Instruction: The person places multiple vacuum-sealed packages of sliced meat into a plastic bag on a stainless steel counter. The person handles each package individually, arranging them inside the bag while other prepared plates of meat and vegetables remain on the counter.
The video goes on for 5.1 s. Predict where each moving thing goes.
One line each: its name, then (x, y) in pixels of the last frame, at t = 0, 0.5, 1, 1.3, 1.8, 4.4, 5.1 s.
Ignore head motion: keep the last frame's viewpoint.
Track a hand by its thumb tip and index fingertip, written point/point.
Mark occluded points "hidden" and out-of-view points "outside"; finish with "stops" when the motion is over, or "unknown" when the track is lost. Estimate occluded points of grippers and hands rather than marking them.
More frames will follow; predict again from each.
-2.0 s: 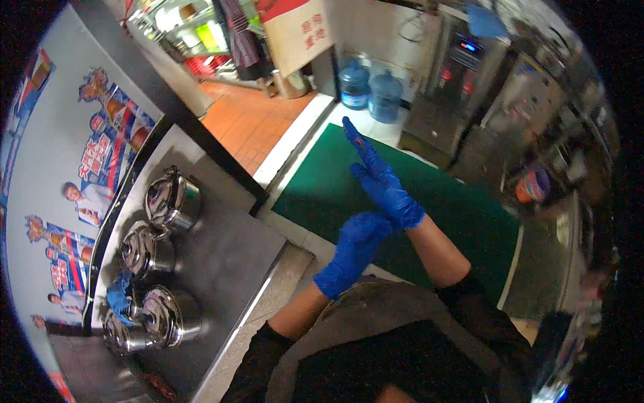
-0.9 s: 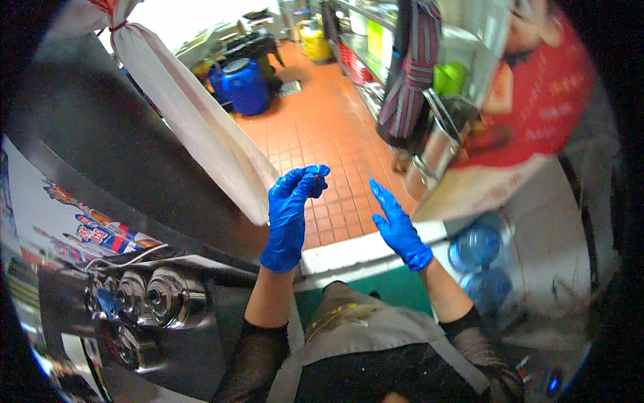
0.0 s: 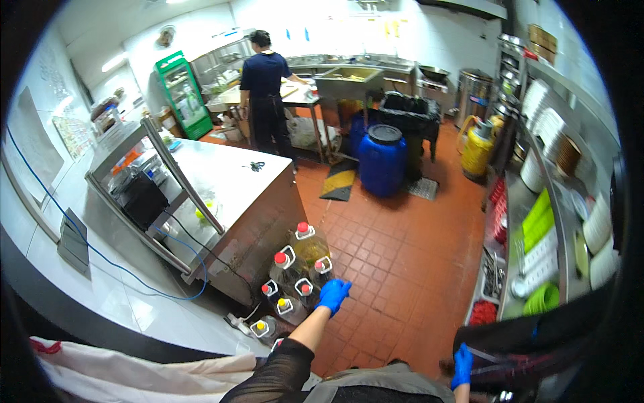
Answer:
left hand: (349, 287)/(345, 288) (323, 333)/(325, 340) (327, 243)/(325, 243) (320, 171)/(323, 173) (287, 154)/(288, 156) (179, 127)/(180, 129) (159, 133)/(157, 134)
right hand: (459, 349)/(462, 342) (450, 246)/(449, 242) (401, 188)/(399, 189) (389, 180)/(388, 182) (310, 134)/(308, 135) (208, 127)/(207, 128) (188, 129)/(188, 131)

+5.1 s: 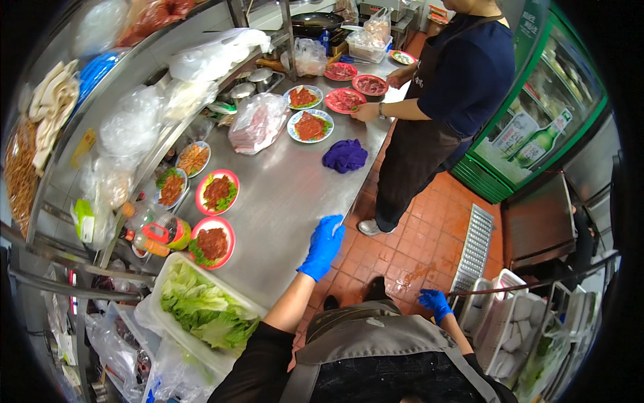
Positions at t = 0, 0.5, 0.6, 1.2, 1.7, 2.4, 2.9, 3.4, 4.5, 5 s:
purple cloth: (344, 155) (344, 155) (344, 155) (346, 154) (324, 145) (319, 167) (342, 149) (342, 161) (337, 147) (340, 144)
clear plastic bag of packaged meat: (259, 123) (259, 123) (259, 123) (259, 123) (259, 123) (259, 123) (259, 123) (259, 123) (261, 121) (273, 147)
left hand: (343, 228)/(340, 217) (351, 175)/(341, 160) (350, 176)/(339, 161) (349, 150)/(349, 151) (324, 146)/(318, 137) (323, 171)/(307, 161) (344, 151)/(330, 153) (316, 187)/(311, 183) (244, 113)/(247, 114) (249, 140)/(248, 140)
right hand: (424, 292)/(421, 290) (431, 227)/(426, 222) (426, 211)/(421, 206) (370, 173)/(366, 167) (355, 164)/(342, 149) (368, 155)/(357, 141) (344, 157)/(337, 155) (346, 152)/(339, 143) (344, 163)/(331, 142) (341, 155)/(334, 144)

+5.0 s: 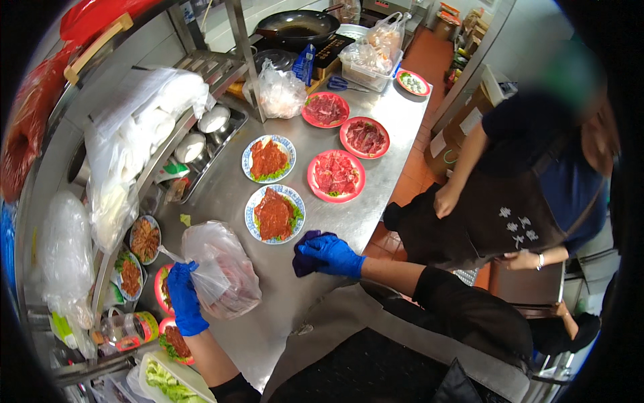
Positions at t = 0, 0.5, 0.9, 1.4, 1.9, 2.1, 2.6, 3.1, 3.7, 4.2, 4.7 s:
clear plastic bag of packaged meat: (221, 269) (250, 299) (247, 312) (248, 307) (249, 308) (249, 309) (251, 304) (252, 304) (257, 303) (251, 305) (252, 310)
left hand: (189, 268)/(189, 266) (218, 309)/(218, 304) (222, 312)/(217, 303) (226, 301)/(221, 295) (231, 300)/(222, 295) (229, 300)/(221, 295) (225, 303)/(224, 297) (232, 299)/(230, 295) (229, 301)/(227, 298) (233, 298)/(228, 291) (240, 292)/(235, 288)
right hand: (311, 264)/(301, 253) (279, 268)/(256, 254) (233, 292)/(222, 293) (235, 289)/(225, 290) (236, 288)/(226, 288) (233, 290)/(224, 289) (231, 297)/(226, 293) (235, 294)/(231, 292) (233, 294)/(230, 288) (234, 297)/(229, 293) (241, 291)/(234, 287)

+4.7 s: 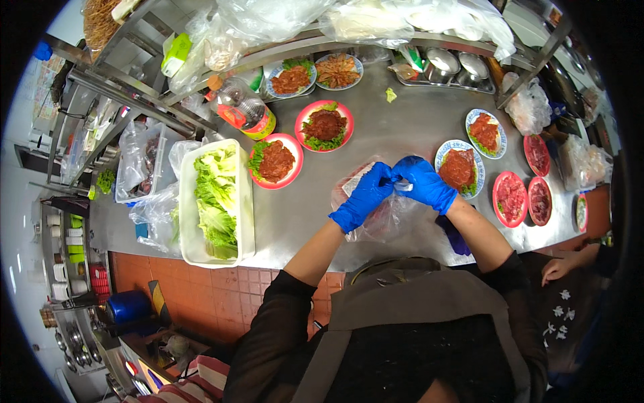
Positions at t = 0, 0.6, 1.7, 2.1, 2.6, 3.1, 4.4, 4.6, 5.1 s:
blue-patterned plate of marinated meat: (460, 168) (460, 168) (460, 168) (460, 168) (460, 168) (460, 168) (451, 167) (443, 165) (441, 132)
left hand: (391, 186)/(392, 179) (391, 186)/(392, 181) (382, 184)/(384, 179) (382, 185)/(385, 181) (380, 184)/(383, 179) (384, 179)/(387, 174) (375, 187)/(378, 178) stops
right hand: (397, 186)/(396, 177) (398, 188)/(397, 178) (390, 184)/(390, 181) (393, 183)/(392, 179) (391, 187)/(390, 179) (395, 181)/(394, 181) (472, 184)/(473, 180) (469, 184)/(465, 183) (457, 150)/(454, 149)

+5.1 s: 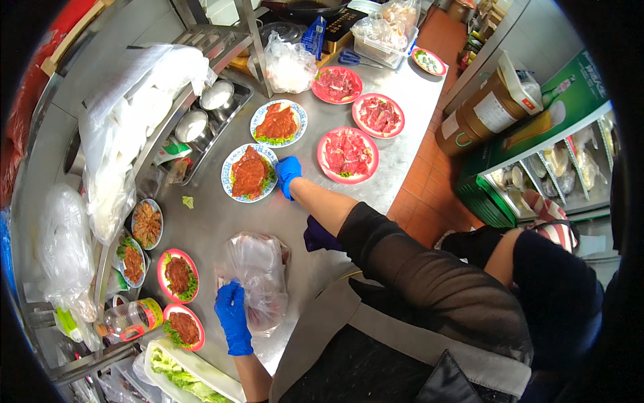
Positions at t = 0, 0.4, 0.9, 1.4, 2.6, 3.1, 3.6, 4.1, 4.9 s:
left hand: (240, 291)/(237, 285) (242, 287)/(240, 282) (238, 286)/(237, 282) (236, 289)/(236, 285) (204, 308)/(190, 310) (242, 294)/(239, 287) (238, 290)/(237, 283) (237, 288)/(236, 281) (238, 283)/(236, 280)
right hand: (277, 166)/(275, 167) (296, 185)/(291, 182) (285, 143)/(289, 133) (316, 188)/(309, 187) (353, 178)/(346, 175) (263, 156)/(257, 138) (248, 282)/(243, 278) (244, 285)/(240, 277) (245, 280)/(239, 275)

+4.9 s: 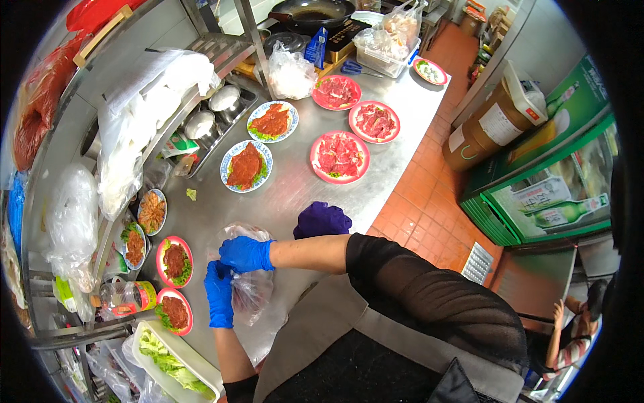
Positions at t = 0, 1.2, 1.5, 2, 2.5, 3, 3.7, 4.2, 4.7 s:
left hand: (227, 270)/(226, 267) (224, 276)/(223, 267) (226, 277)/(224, 269) (222, 275)/(222, 272) (222, 271)/(221, 268) (220, 275)/(216, 270) stops
right hand: (234, 268)/(229, 263) (232, 276)/(225, 267) (231, 275)/(226, 267) (271, 223)/(265, 217) (319, 185)/(311, 173) (223, 278)/(220, 271) (227, 267)/(222, 261) (220, 271)/(218, 268) (227, 272)/(220, 268)

